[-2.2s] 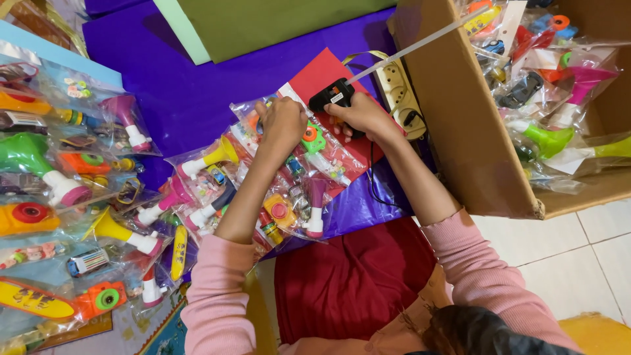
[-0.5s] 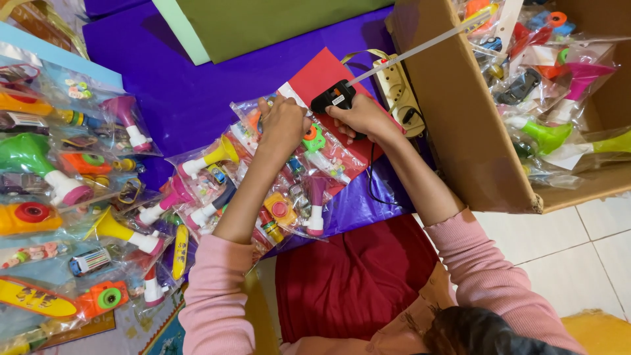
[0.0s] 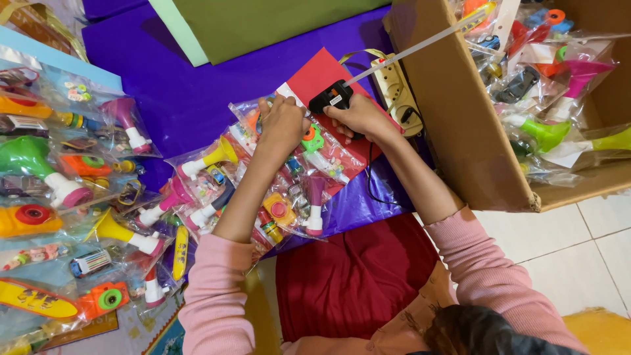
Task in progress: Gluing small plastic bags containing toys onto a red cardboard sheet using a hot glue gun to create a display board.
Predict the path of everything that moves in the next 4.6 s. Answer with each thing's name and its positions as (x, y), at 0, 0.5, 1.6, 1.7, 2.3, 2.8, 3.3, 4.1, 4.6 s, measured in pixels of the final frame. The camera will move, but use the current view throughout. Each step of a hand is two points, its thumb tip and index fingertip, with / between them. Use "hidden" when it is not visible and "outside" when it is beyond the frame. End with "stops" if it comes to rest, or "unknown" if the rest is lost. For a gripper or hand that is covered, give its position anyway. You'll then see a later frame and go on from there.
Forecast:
black hot glue gun: (332, 97) (335, 97) (338, 103) (338, 103) (340, 106) (342, 107) (340, 108) (331, 106) (321, 107)
left hand: (305, 122)/(303, 119) (304, 122)/(303, 121) (304, 126)/(306, 120) (304, 124)/(306, 120) (297, 119)/(296, 106) (301, 110)/(299, 113) (295, 117)/(294, 106) (302, 116)/(294, 106) (304, 107)/(292, 101)
right hand: (324, 113)/(334, 125) (324, 113)/(333, 125) (326, 118)/(336, 131) (327, 118)/(336, 131) (328, 120)/(336, 132) (330, 118)/(335, 130) (328, 118)/(333, 134) (354, 123)/(350, 98) (350, 114)/(349, 93)

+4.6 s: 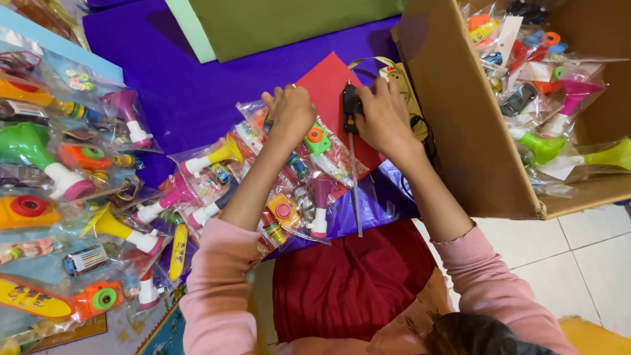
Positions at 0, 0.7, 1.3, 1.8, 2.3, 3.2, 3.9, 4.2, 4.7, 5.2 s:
left hand: (314, 108)/(302, 102) (311, 122)/(310, 111) (316, 125)/(312, 107) (317, 124)/(311, 106) (316, 126)/(311, 108) (316, 124)/(310, 108) (308, 123)/(303, 112) (313, 128)/(305, 121) (309, 125)/(306, 121) (307, 124)/(307, 119)
right hand: (361, 118)/(362, 96) (322, 118)/(338, 98) (341, 124)/(314, 99) (339, 135)/(318, 101) (338, 137)/(319, 103) (337, 135)/(317, 98) (327, 125)/(316, 110) (323, 121)/(312, 108) (318, 116)/(311, 104) (315, 116)/(308, 103)

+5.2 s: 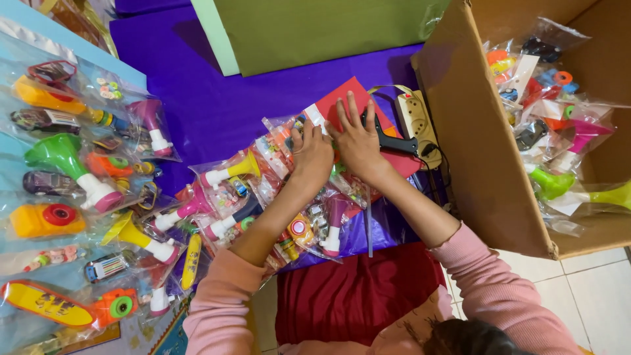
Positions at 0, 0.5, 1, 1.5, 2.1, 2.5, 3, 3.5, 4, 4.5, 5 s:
right hand: (333, 139)/(326, 125) (342, 141)/(328, 122) (332, 138)/(324, 125) (328, 135)/(319, 116) (328, 138)/(322, 117) (327, 138)/(326, 125) (331, 140)/(328, 129) (337, 142)/(331, 134) (363, 164)/(370, 164) (390, 183)/(398, 192) (387, 194)/(393, 208)

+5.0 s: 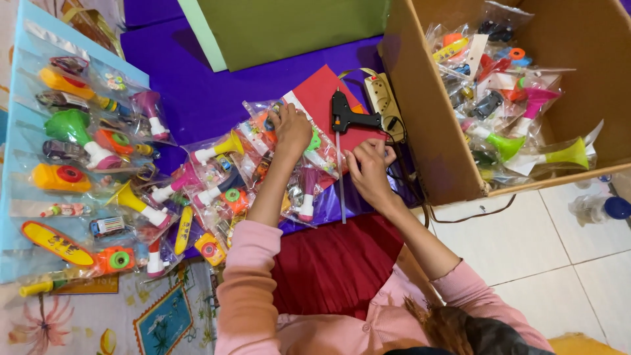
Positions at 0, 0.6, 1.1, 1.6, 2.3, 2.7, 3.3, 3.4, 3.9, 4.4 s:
left hand: (303, 122)/(299, 115) (301, 124)/(299, 118) (299, 125)/(287, 95) (296, 122)/(290, 102) (304, 118)/(300, 113) (311, 123)/(303, 120) (314, 125)/(305, 122) (318, 123)/(312, 122) (298, 125)/(303, 139) (294, 172)/(292, 162)
right hand: (345, 153)/(353, 166) (348, 155)/(347, 151) (359, 159)/(356, 157) (351, 157)/(348, 154) (346, 164)/(344, 162) (348, 165)/(345, 163) (349, 173)/(345, 170) (349, 174)/(345, 171) (344, 174)/(344, 179) (349, 153)/(347, 165)

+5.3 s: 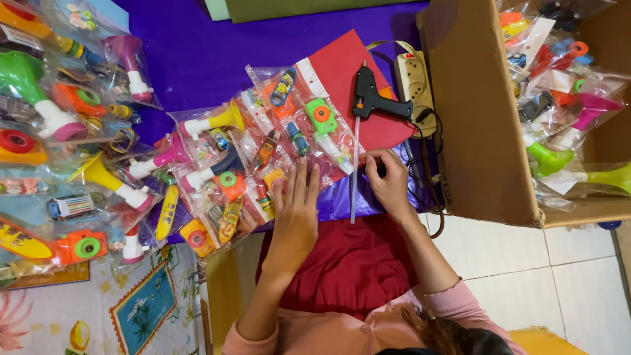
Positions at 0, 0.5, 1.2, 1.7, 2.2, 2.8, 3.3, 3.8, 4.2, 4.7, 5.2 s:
clear bag with small green and yellow toy: hidden hidden hidden hidden (497, 128) (499, 123) (568, 50) (578, 67) (553, 91) (532, 93) (466, 85)
bagged lime green toy trumpet: (547, 159) (547, 159) (547, 159) (547, 159) (547, 159) (547, 159) (547, 159) (547, 159) (547, 159) (547, 159) (514, 137)
left hand: (312, 210)/(317, 167) (354, 204)/(363, 181) (371, 198)/(376, 193) (378, 192)/(385, 186) (378, 189)/(385, 181) (382, 187)/(389, 181) (456, 158)/(466, 139) (535, 117)/(518, 71) (509, 101)/(511, 99) (494, 81)/(502, 79) (429, 76)/(435, 73)
right hand: (368, 155)/(362, 158) (369, 154)/(362, 156) (567, 175)/(572, 173) (566, 145)/(574, 138) (511, 137)/(487, 104) (521, 146)/(498, 131) (569, 63)/(570, 35) (589, 79)/(575, 30) (575, 97)/(545, 61) (603, 43)/(586, 32) (503, 150)/(503, 129)

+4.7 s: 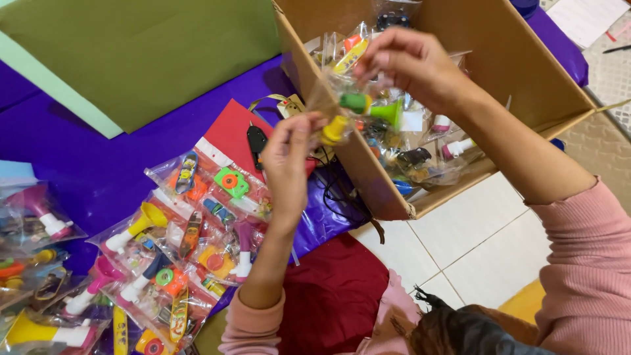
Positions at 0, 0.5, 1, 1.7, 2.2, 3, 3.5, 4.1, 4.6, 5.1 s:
clear bag with small green and yellow toy: (345, 113) (304, 122) (336, 141) (310, 192) (279, 240) (241, 267) (231, 274) (255, 264) (240, 268) (228, 252)
bagged lime green toy trumpet: (389, 114) (388, 135) (408, 162) (388, 171) (363, 181) hidden hidden hidden hidden hidden
left hand: (303, 120)/(316, 112) (266, 129)/(275, 122) (300, 125)/(299, 116) (306, 170)/(291, 146) (266, 240)/(267, 222) (233, 278)/(217, 260) (233, 288)/(233, 287) (251, 269)/(259, 261) (223, 258)/(224, 247) (227, 230)/(217, 215)
right hand: (375, 57)/(364, 52) (387, 147)/(383, 129) (387, 159)/(396, 150) (325, 192)/(298, 155) (285, 225)/(269, 221) (244, 238)/(239, 235) (254, 247)/(238, 246) (267, 253)/(261, 243) (252, 252)/(246, 254) (245, 239)/(237, 241)

